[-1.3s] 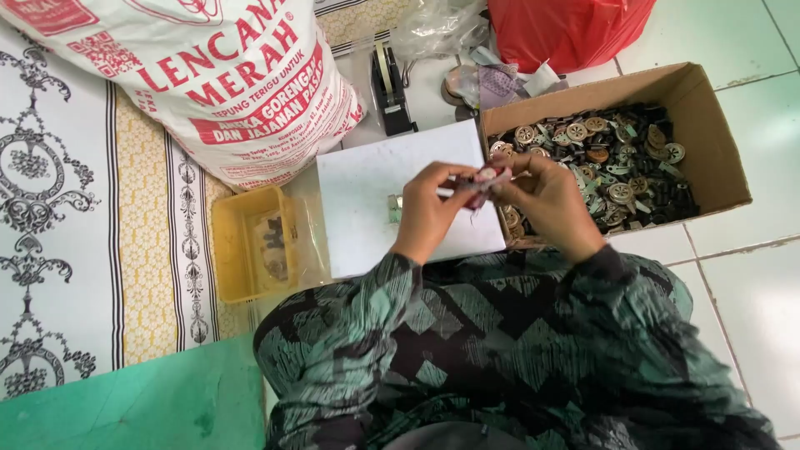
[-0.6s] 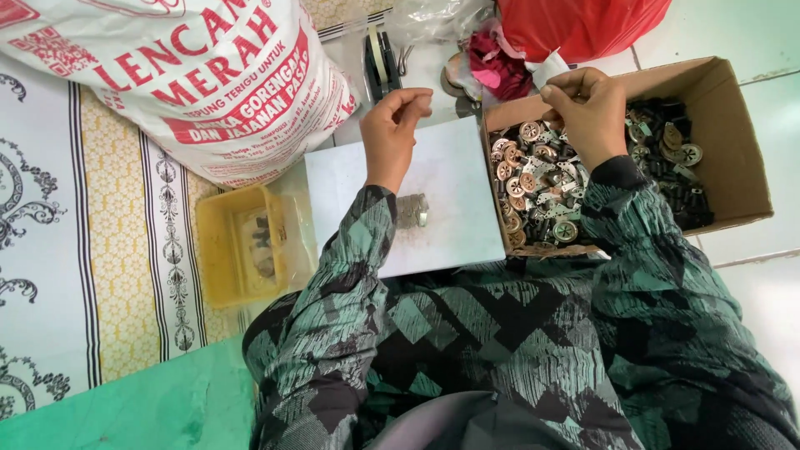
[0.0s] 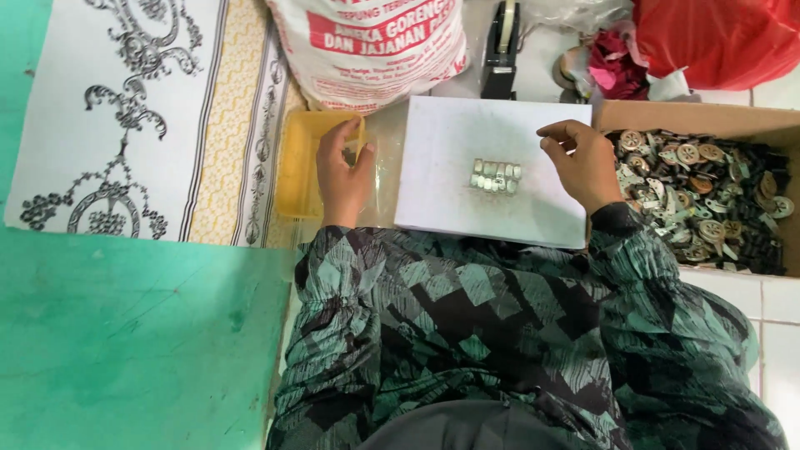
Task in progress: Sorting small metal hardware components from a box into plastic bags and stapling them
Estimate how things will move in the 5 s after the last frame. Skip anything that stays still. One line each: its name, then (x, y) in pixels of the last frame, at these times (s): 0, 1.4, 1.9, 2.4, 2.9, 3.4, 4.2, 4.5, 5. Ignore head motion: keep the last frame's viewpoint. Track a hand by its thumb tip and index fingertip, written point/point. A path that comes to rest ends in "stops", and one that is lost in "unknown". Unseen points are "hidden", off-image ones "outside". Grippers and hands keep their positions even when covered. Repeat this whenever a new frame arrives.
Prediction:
clear plastic bag: (385, 169) (373, 190) (391, 144) (449, 201) (455, 229) (462, 231) (443, 168) (420, 154) (435, 172)
left hand: (368, 147)/(357, 120) (342, 164)/(335, 143) (378, 171)/(375, 162) (381, 187)/(375, 164) (381, 195)/(387, 176) (393, 193)/(392, 174) (419, 165)/(409, 146) (453, 193)/(432, 171) (440, 191)/(435, 177)
right hand: (546, 141)/(543, 132) (382, 156)/(386, 148) (408, 120)/(419, 111) (521, 184)/(531, 180) (521, 253)/(526, 234) (546, 246)/(553, 230) (499, 196)/(501, 123) (415, 193)/(435, 128) (449, 190)/(461, 145)

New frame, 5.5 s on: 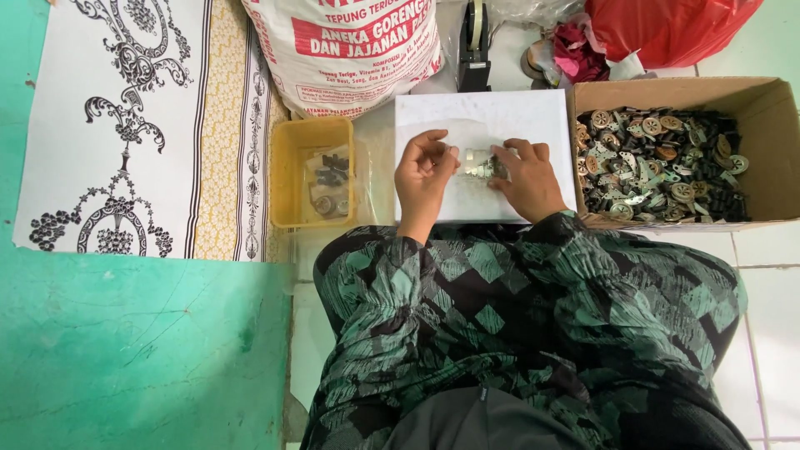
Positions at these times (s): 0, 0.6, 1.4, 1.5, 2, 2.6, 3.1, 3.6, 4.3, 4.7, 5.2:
clear plastic bag: (458, 143) (464, 142) (463, 151) (465, 153) (453, 155) (453, 152) (455, 153) (457, 152) (447, 89) (432, 89) (450, 133)
small silver metal clip: hidden hidden (510, 150) (505, 150) (408, 158) (400, 156) (402, 156) (402, 157) hidden hidden hidden
small silver metal clip: hidden hidden hidden hidden hidden hidden (486, 175) (496, 154) hidden hidden hidden
small silver metal clip: hidden hidden (511, 186) (511, 186) (511, 186) (511, 186) (511, 186) (511, 186) (510, 191) (511, 193) (489, 171)
left hand: (453, 151)/(445, 135) (465, 153)/(458, 140) (470, 163)/(464, 141) (471, 162)/(464, 140) (465, 157)/(459, 138) (461, 155)/(454, 137) (462, 156)/(455, 137) (467, 159)/(460, 140) (424, 96)/(423, 62) (411, 58)/(395, 16) (436, 137)/(427, 108)
right hand: (494, 182)/(496, 150) (487, 180)/(492, 171) (521, 155)/(518, 141) (519, 152)/(513, 138) (487, 147)/(477, 137) (501, 172)/(499, 146) (495, 177)/(494, 167) (500, 156)/(506, 133) (515, 196)/(505, 177) (515, 193)/(509, 187) (488, 179)/(492, 166)

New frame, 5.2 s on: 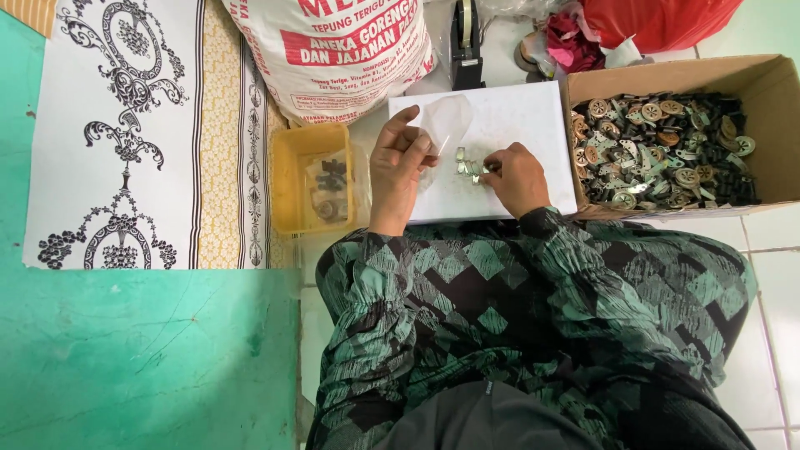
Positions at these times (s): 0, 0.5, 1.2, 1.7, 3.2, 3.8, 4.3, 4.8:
clear plastic bag: (440, 135) (440, 132) (415, 121) (434, 142) (452, 144) (464, 147) (455, 149) (455, 154)
small silver metal clip: hidden hidden hidden hidden (492, 174) (460, 108) hidden hidden
left hand: (426, 140)/(416, 111) (436, 132)/(425, 102) (392, 114)/(377, 76) (427, 120)/(417, 90) (449, 122)/(442, 90) (465, 123)/(454, 84) (450, 120)/(441, 83) (449, 120)/(439, 85)
right hand: (486, 177)/(490, 164) (490, 149)/(484, 141) (489, 114)/(481, 106) (479, 180)/(455, 169) (506, 178)/(502, 178) (476, 102)/(463, 98) (496, 106)/(458, 110) (475, 111)/(459, 112)

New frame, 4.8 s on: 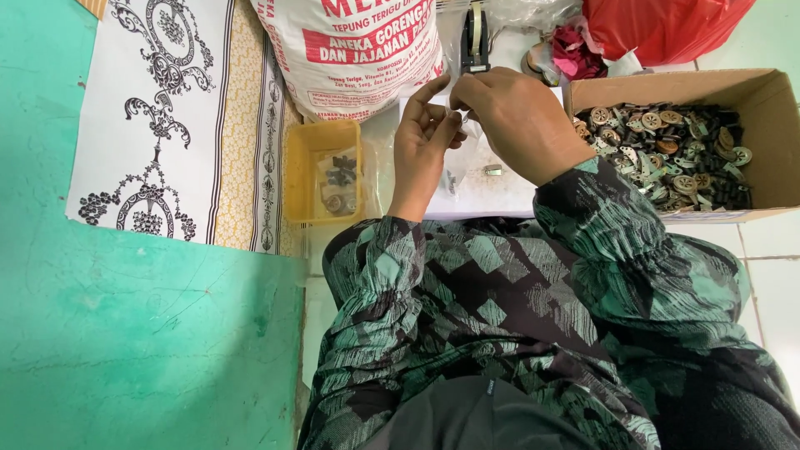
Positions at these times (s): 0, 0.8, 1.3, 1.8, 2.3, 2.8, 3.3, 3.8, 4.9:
clear plastic bag: (460, 145) (439, 127) (449, 134) (458, 128) (459, 135) (455, 137) (451, 140) (452, 133) (494, 145)
small silver metal clip: (492, 170) (493, 174) (493, 175) (512, 130) (464, 99) (458, 113) hidden hidden hidden
left hand: (455, 112)/(448, 81) (430, 103)/(421, 69) (445, 108)/(438, 77) (454, 114)/(450, 82) (459, 114)/(457, 80) (449, 109)/(448, 78) (445, 110)/(445, 78) (440, 111)/(436, 79) (431, 164)/(424, 144)
right hand: (480, 104)/(464, 104) (507, 179)/(486, 167) (499, 180)/(493, 173) (515, 129)/(514, 124) (467, 95)/(466, 86) (458, 95)/(454, 90) (458, 92)/(455, 96) (455, 131)/(460, 117) (565, 134)/(560, 138)

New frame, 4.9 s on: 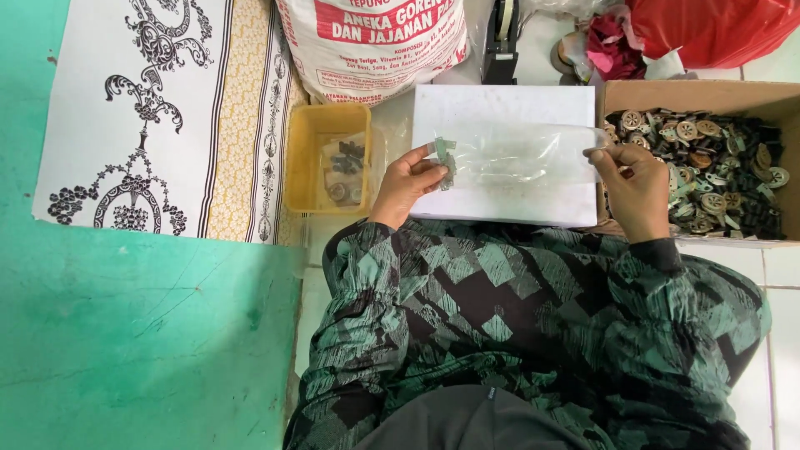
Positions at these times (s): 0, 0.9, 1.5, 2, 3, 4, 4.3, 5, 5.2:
clear plastic bag: (515, 156) (513, 162) (518, 160) (529, 158) (514, 139) (468, 127) (465, 132) (515, 140) (497, 125)
left hand: (444, 171)/(438, 146) (439, 160)/(437, 146) (445, 160)/(441, 145) (446, 164)/(451, 164) (491, 179)/(508, 169) (483, 164)/(488, 147) (477, 154)/(487, 150) (520, 173)/(520, 163) (515, 157)/(512, 155)
right hand: (596, 153)/(589, 155) (586, 162)/(590, 153) (603, 150)/(599, 145) (619, 133)/(609, 127) (561, 74)/(589, 31) (513, 194)/(514, 183) (514, 205)/(515, 191) (659, 180)/(662, 172) (656, 174)/(663, 180)

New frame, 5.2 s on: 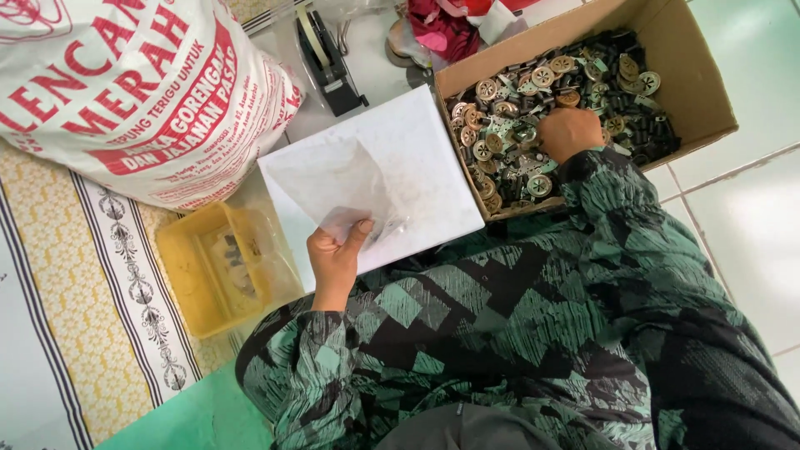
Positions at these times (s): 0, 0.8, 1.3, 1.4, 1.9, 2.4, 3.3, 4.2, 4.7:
clear plastic bag: (338, 194) (324, 194) (329, 199) (330, 200) (333, 199) (331, 201) (332, 204) (333, 201) (365, 197)
right hand: (541, 134)/(550, 136) (561, 113)/(560, 122) (520, 129)/(514, 116) (513, 137)/(500, 120) (501, 161)/(500, 146) (503, 161)/(501, 145) (514, 149)/(516, 143) (523, 141)/(523, 140) (531, 120)/(529, 119)

